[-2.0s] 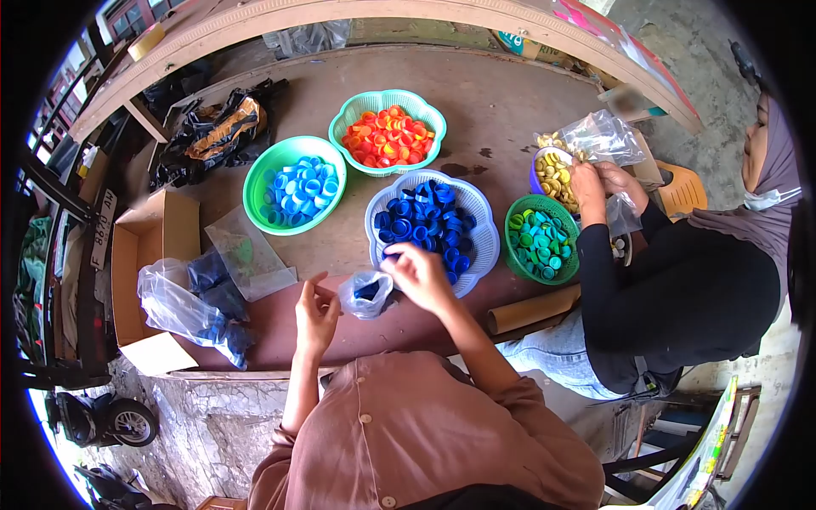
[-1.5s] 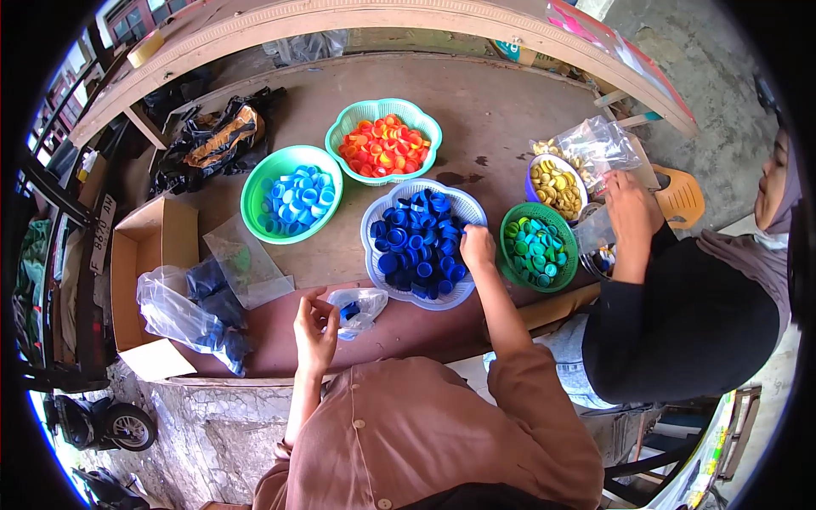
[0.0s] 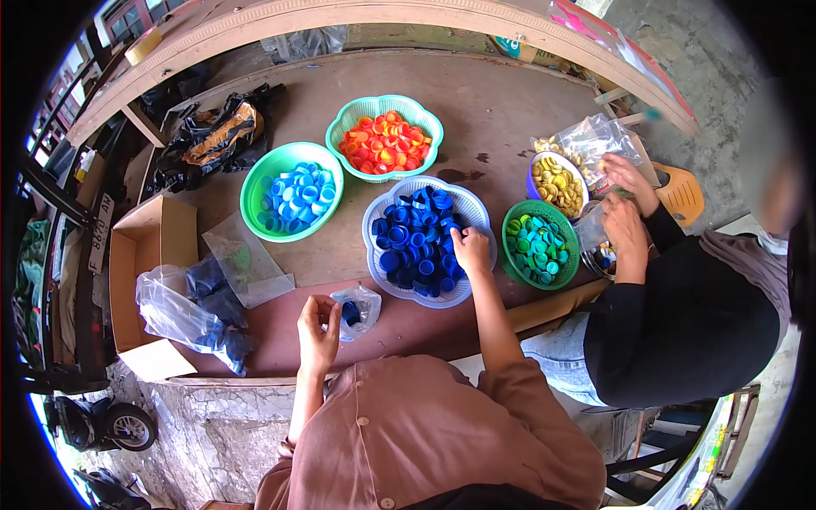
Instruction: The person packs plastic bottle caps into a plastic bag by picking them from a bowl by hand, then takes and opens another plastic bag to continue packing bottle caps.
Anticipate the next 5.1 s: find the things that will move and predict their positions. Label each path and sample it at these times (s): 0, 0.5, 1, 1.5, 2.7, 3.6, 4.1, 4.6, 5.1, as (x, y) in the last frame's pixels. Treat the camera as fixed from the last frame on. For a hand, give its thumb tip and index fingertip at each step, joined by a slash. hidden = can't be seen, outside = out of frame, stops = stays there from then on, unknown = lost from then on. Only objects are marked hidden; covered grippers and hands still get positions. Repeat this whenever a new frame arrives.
clear plastic bag of dark blue caps: (353, 311) (354, 316) (348, 326) (359, 362) (377, 346) (243, 363) (166, 422) (242, 277) (198, 244)
empty clear plastic bag: (246, 260) (246, 260) (246, 260) (246, 260) (246, 260) (246, 260) (242, 259) (278, 262) (291, 301)
left hand: (337, 304)/(332, 307) (341, 323)/(338, 313) (352, 343)/(346, 337) (358, 381)/(338, 366) (361, 345)/(355, 329) (190, 361)/(193, 349) (137, 432)/(139, 409) (192, 267)/(203, 242) (156, 255)/(153, 251)
right hand: (452, 229)/(464, 232) (366, 330)/(365, 322) (359, 338)/(355, 320) (381, 340)/(376, 337) (402, 345)/(401, 346) (300, 343)/(289, 321) (263, 298)/(259, 283) (318, 284)/(318, 280) (318, 317)/(317, 312)

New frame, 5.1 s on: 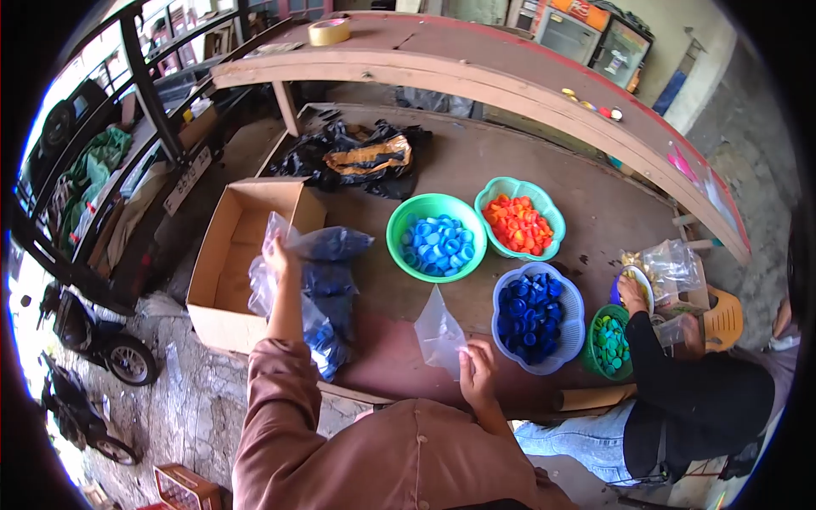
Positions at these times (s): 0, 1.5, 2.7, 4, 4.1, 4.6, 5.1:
empty clear plastic bag: (440, 333) (514, 385) (503, 350) (518, 380) (514, 376) (508, 363) (514, 360)
left hand: (276, 233)/(272, 229) (495, 396)/(498, 386) (470, 324)/(479, 327) (494, 359)/(514, 361) (484, 351)/(504, 352) (478, 349)/(501, 348) (487, 366)/(486, 344)
right hand: (462, 353)/(461, 349) (515, 371)/(518, 366) (506, 344)/(499, 344) (528, 339)/(519, 340) (525, 344)/(511, 347) (522, 337)/(516, 328) (518, 348)/(502, 328)

